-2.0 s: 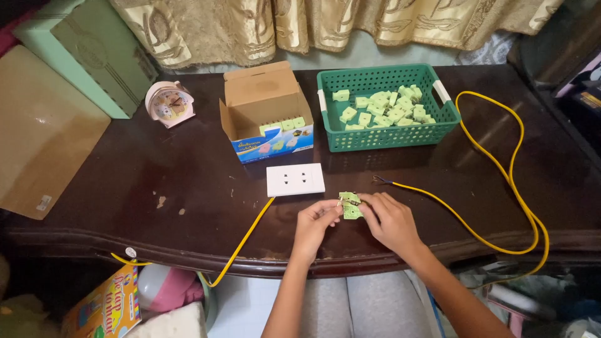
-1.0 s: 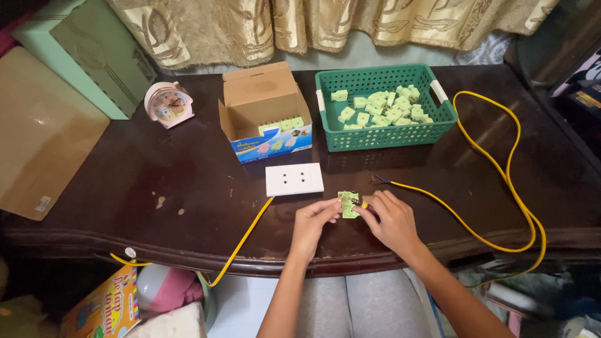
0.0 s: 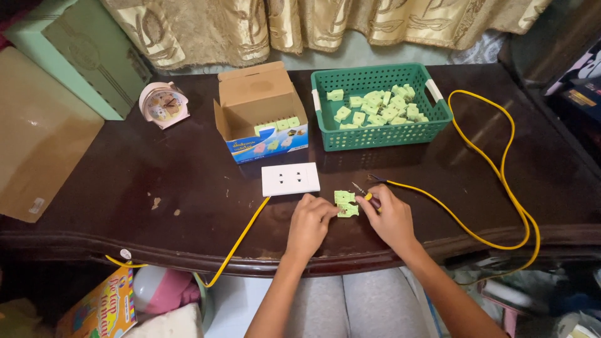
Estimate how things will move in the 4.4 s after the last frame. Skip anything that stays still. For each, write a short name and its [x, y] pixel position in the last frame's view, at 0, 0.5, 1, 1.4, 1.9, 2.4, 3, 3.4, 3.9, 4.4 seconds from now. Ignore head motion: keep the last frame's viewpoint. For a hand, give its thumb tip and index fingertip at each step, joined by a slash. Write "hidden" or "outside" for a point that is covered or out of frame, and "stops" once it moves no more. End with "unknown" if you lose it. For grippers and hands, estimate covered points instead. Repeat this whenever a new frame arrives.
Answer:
maroon and yellow screwdriver: [369, 197] [368, 198] [360, 200] [356, 198] [355, 203] stops
small metal plug prong: hidden hidden [324, 212] [324, 206] [329, 189] [331, 192] stops
left hand: [335, 211]/[339, 211] [333, 212]/[335, 210] [318, 212]/[313, 213] [321, 209]/[317, 210] [326, 196]/[328, 190] [328, 198]/[329, 193] [332, 200]/[333, 195] stops
right hand: [358, 201]/[370, 194] [358, 202]/[369, 195] [355, 206]/[361, 197] [349, 203]/[354, 196] [349, 209]/[354, 200] [348, 208]/[350, 197] [345, 213]/[348, 191] [349, 208]/[353, 200] [348, 206]/[350, 189] [350, 210]/[357, 202]

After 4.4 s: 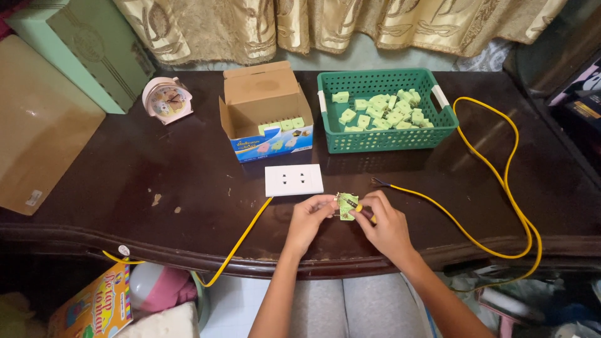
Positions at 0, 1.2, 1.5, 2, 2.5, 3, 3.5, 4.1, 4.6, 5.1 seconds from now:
maroon and yellow screwdriver: [361, 208] [358, 208] [354, 206] [359, 215] [352, 207] [353, 215] [351, 211] [354, 214] [360, 214] [378, 202]
right hand: [354, 213]/[361, 205] [353, 209]/[359, 204] [357, 205]/[355, 199] [355, 214]/[363, 206] [358, 205]/[357, 198] [354, 213]/[363, 203] [354, 207]/[357, 203] [353, 215]/[362, 208] [354, 215]/[364, 205] [369, 199]/[384, 198]

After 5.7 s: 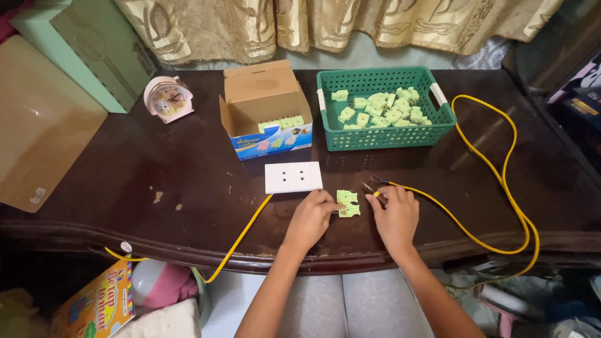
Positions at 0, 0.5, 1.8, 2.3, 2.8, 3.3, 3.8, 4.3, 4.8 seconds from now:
light green two-pin plug: [348, 204] [348, 203] [348, 207] [346, 211] [345, 211] [345, 212] [362, 212] [343, 207] [347, 196]
left hand: [332, 208]/[340, 210] [350, 222]/[344, 209] [347, 215]/[331, 191] [325, 197]/[326, 189] [325, 195]/[327, 191] [333, 198]/[336, 190] [341, 204]/[336, 204] [342, 206]/[336, 204] [350, 213]/[348, 199]
right hand: [367, 198]/[381, 195] [367, 202]/[374, 196] [349, 214]/[344, 210] [341, 220]/[338, 213] [340, 218]/[339, 212] [344, 218]/[345, 206] [359, 217]/[362, 201] [348, 205]/[344, 195] [357, 196]/[349, 187]

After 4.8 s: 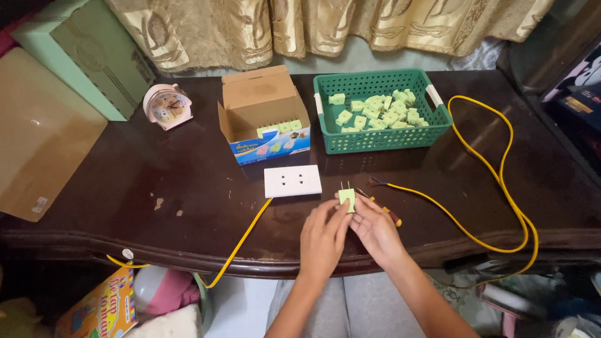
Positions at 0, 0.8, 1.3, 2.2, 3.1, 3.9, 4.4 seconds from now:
light green two-pin plug: [347, 200] [346, 200] [333, 189] [330, 192] [325, 193] [327, 195] [335, 196]
maroon and yellow screwdriver: [380, 207] [380, 207] [380, 207] hidden [370, 200] [339, 205] [348, 211]
left hand: [349, 217]/[347, 204] [353, 220]/[348, 198] [332, 193]/[333, 188] [327, 195]/[330, 192] [318, 195]/[325, 195] [321, 199]/[325, 195] [333, 203]/[333, 195]
right hand: [356, 200]/[348, 191] [356, 203]/[350, 193] [344, 204]/[339, 195] [338, 198]/[343, 196] [372, 213]/[380, 199] [344, 213]/[346, 208] [349, 221]/[361, 208]

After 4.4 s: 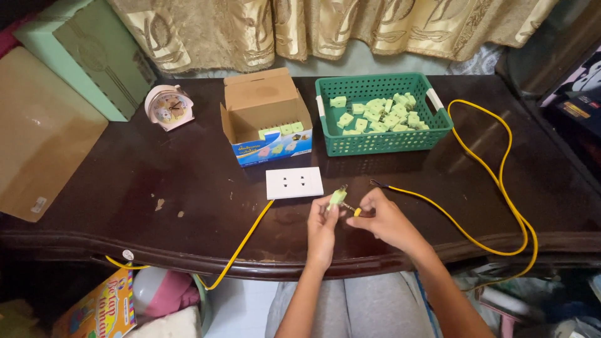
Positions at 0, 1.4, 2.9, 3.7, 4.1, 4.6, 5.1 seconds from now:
maroon and yellow screwdriver: [359, 213] [361, 215] [358, 212] [364, 218] [368, 226] [369, 228] [361, 218]
right hand: [351, 224]/[363, 210] [358, 201]/[353, 203] [359, 200]/[364, 223] [359, 203]/[358, 224] [354, 218]/[358, 220] [359, 207]/[357, 227] [354, 217]/[358, 228]

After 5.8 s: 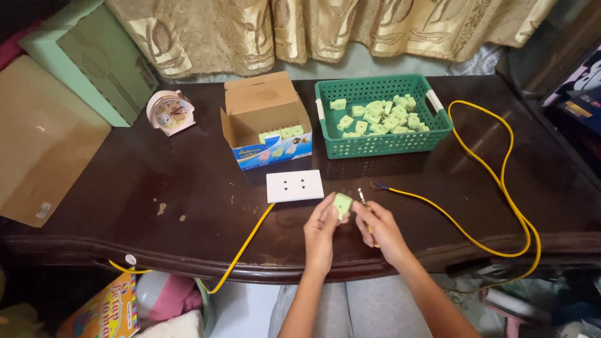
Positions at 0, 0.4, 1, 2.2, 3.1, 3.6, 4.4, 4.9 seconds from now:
light green two-pin plug: [342, 205] [355, 212] [346, 203] hidden [252, 139] stops
maroon and yellow screwdriver: [368, 218] [372, 211] [375, 211] [376, 209] [376, 207] [377, 206] [376, 203] [376, 193]
light green two-pin plug: hidden hidden hidden hidden hidden hidden [348, 169] [338, 215]
left hand: [336, 209]/[334, 193] [355, 217]/[352, 199] [350, 218]/[345, 196] [246, 137]/[248, 138] [341, 137]/[333, 120] [337, 132]/[339, 137] [353, 179]/[348, 163] [342, 227]/[337, 206]
right hand: [357, 205]/[354, 217] [357, 202]/[361, 213] [363, 201]/[358, 211] [365, 198]/[361, 207] [365, 197]/[360, 204] [366, 195]/[360, 203] [374, 200]/[374, 184] [377, 194]/[387, 169]

